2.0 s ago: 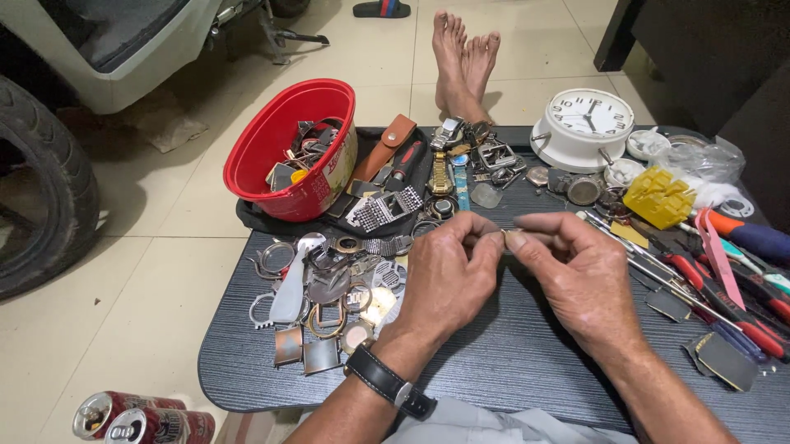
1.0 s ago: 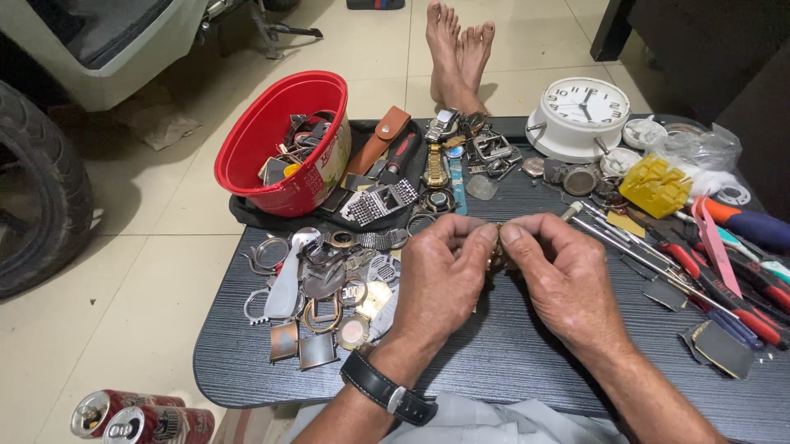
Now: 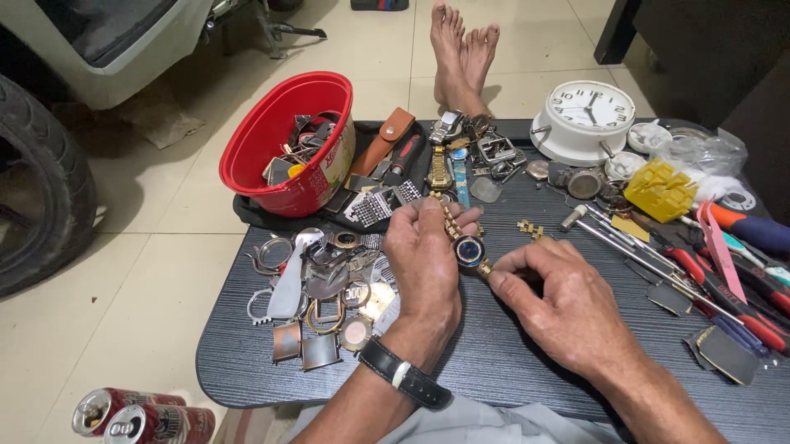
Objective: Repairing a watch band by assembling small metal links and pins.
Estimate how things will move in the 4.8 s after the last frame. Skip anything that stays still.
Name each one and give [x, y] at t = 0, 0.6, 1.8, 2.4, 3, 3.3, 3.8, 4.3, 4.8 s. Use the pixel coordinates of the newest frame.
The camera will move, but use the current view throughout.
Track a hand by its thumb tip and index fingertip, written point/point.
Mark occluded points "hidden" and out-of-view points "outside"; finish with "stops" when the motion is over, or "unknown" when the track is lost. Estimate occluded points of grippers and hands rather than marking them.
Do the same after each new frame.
gold link-band wristwatch: [469, 250] [467, 238] [483, 233] [487, 230] [489, 226] [497, 233] [504, 237] stops
small gold band link piece: hidden hidden [536, 243] [519, 242] [519, 242] [519, 242] hidden hidden hidden
left hand: [436, 205]/[441, 199] [428, 203]/[428, 197] [477, 223]/[482, 223] [483, 222]/[486, 225] [485, 221]/[487, 225] [491, 227]/[493, 233] [490, 231]/[492, 235] stops
right hand: [500, 285]/[501, 286] [523, 268]/[517, 252] [571, 250]/[569, 244] [560, 247]/[563, 248] [569, 238]/[570, 243] [537, 240]/[532, 230] [525, 247]/[523, 223] [521, 246]/[530, 221] [521, 248]/[530, 223]

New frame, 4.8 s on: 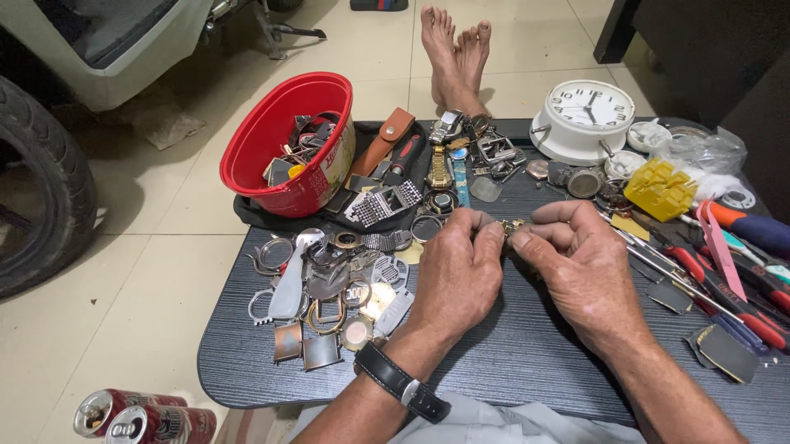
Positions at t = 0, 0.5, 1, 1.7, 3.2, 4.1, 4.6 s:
right hand: [522, 247]/[531, 222] [521, 238]/[511, 235] [519, 238]/[511, 227] [523, 239]/[539, 216] [515, 254]/[511, 230] [518, 238]/[534, 217] [508, 259]/[516, 231]

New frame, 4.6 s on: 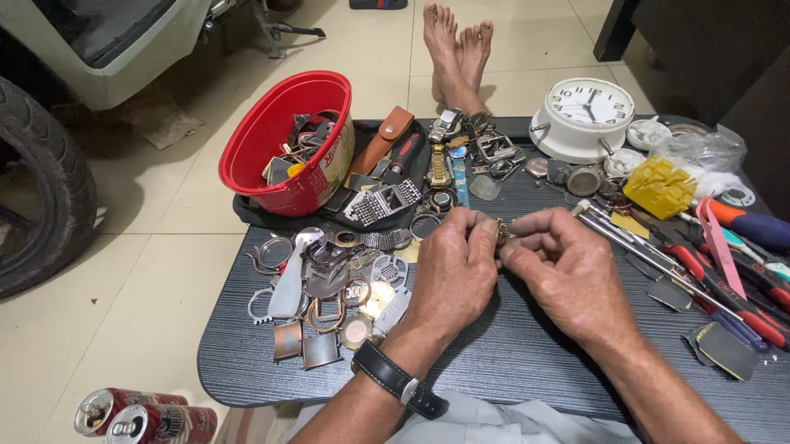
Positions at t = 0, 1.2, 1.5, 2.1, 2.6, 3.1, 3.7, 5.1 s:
right hand: [507, 257]/[515, 229] [508, 240]/[516, 228] [504, 242]/[509, 229] [504, 239]/[510, 229] [503, 242]/[509, 232] [505, 240]/[510, 231] [507, 246]/[509, 231] [510, 235]/[505, 220]

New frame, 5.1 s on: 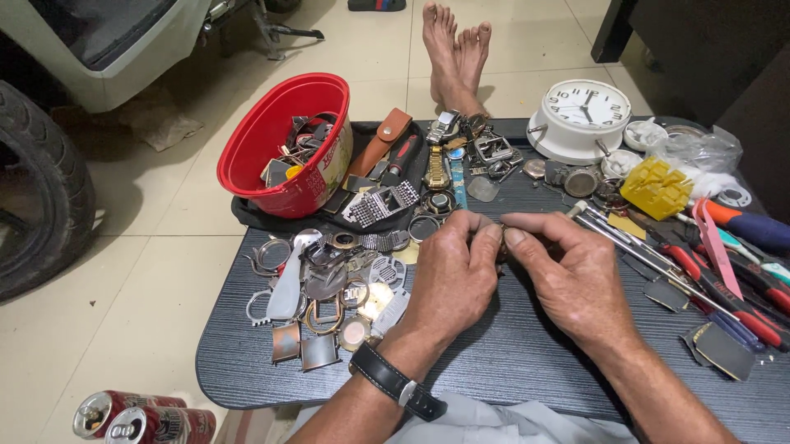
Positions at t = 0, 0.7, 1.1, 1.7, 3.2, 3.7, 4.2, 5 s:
right hand: [509, 237]/[504, 222] [528, 226]/[532, 216] [498, 247]/[507, 234] [507, 238]/[510, 232] [504, 241]/[506, 231] [508, 245]/[507, 243] stops

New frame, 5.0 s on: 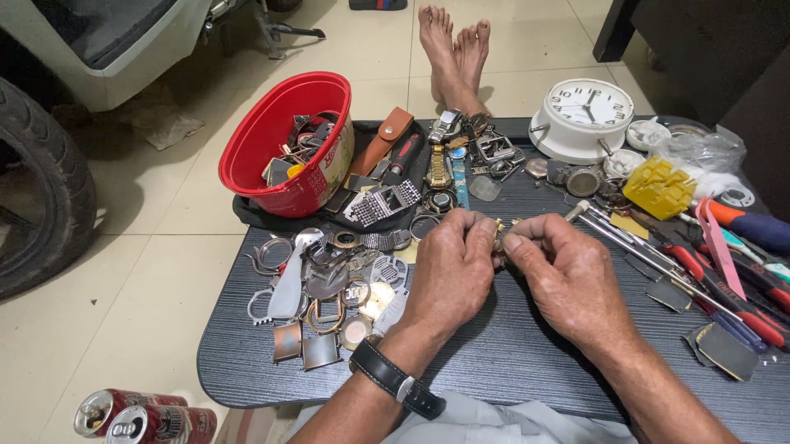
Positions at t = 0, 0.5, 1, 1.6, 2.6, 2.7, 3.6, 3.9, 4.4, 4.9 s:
left hand: [484, 223]/[494, 233] [485, 225]/[495, 236] [486, 226]/[496, 234] [500, 235]/[503, 246] [485, 226]/[494, 235] stops
right hand: [509, 245]/[508, 244] [510, 244]/[507, 242] [531, 227]/[528, 223] [520, 234]/[524, 224] [507, 242]/[508, 240] [507, 242]/[508, 240] [509, 245]/[510, 244] [508, 245]/[509, 244] [507, 241]/[506, 230] [510, 245]/[505, 238]

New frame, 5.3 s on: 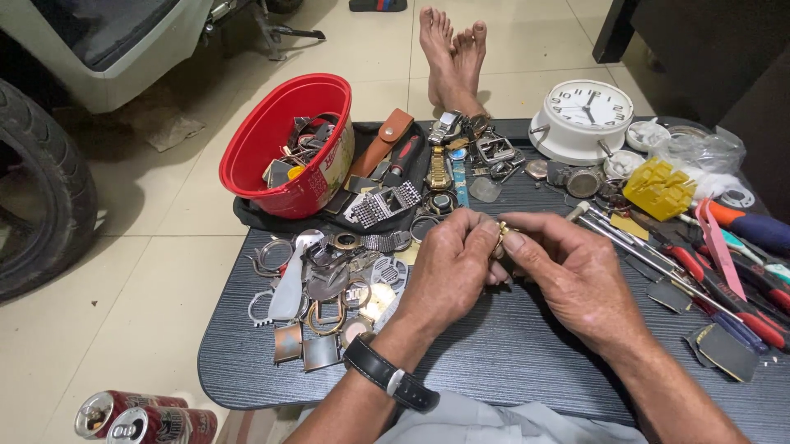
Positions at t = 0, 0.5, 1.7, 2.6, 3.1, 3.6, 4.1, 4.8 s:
small metal hammer: [657, 266] [657, 266] [657, 266] [657, 266] [612, 237] [603, 281] [608, 277] [658, 264]
left hand: [491, 225]/[501, 245] [492, 229]/[501, 243] [493, 232]/[499, 245] [514, 256]/[522, 242] [504, 246]/[495, 257] [500, 255]/[498, 250] [502, 255]/[499, 255] [510, 249]/[502, 255]
right hand: [504, 239]/[500, 221] [513, 247]/[519, 221] [522, 253]/[546, 220] [533, 241]/[539, 224] [584, 235]/[605, 231] [557, 260]/[562, 261] [559, 247]/[560, 254] [526, 237]/[524, 236]

